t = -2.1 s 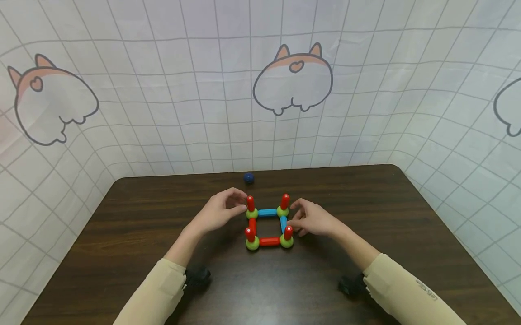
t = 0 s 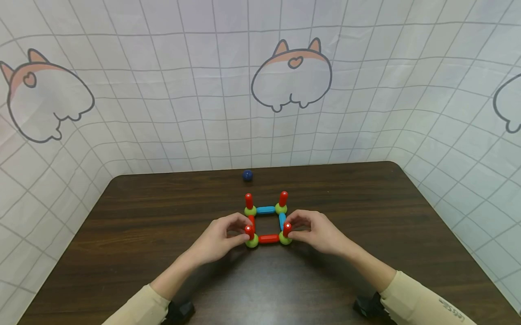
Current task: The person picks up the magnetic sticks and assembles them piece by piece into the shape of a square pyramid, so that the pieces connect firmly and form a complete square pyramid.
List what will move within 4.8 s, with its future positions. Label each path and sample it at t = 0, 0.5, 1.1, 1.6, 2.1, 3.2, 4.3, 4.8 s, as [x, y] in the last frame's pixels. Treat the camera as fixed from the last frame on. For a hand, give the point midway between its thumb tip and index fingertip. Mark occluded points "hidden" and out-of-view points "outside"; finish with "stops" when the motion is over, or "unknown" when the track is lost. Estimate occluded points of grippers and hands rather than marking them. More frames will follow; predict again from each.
red magnetic stick: [249, 232] [251, 231] [253, 225] [256, 223] stops
red magnetic stick: [287, 230] [286, 229] [283, 224] [280, 222] stops
left hand: [251, 230] [252, 229] [254, 222] [258, 218] [261, 216] [260, 216] [250, 195] [252, 196]
right hand: [284, 228] [283, 227] [280, 223] [277, 219] [275, 218] [275, 217] [283, 195] [279, 196]

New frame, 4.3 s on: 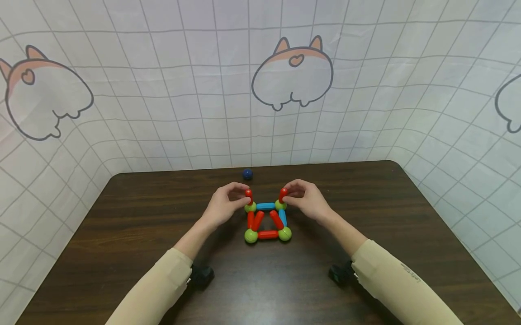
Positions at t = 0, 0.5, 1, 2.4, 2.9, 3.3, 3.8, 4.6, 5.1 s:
red magnetic stick: [249, 197] [250, 198] [253, 202] [258, 209] stops
red magnetic stick: [282, 196] [280, 197] [279, 200] [275, 208] stops
left hand: [249, 194] [252, 194] [256, 199] [262, 208] [262, 208] [261, 209] [261, 210] [252, 198] [243, 185]
right hand: [282, 193] [279, 194] [276, 198] [274, 206] [274, 207] [274, 207] [274, 208] [283, 203] [282, 208]

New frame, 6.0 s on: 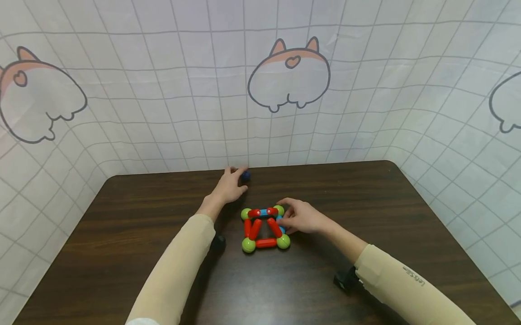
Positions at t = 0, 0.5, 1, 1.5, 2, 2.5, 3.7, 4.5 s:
dark blue magnetic ball: [245, 176] [240, 180] [235, 184] [236, 189] [241, 189] [248, 192] [265, 205] [266, 211]
left hand: [247, 176] [243, 177] [241, 182] [240, 187] [245, 188] [251, 191] [268, 205] [269, 208]

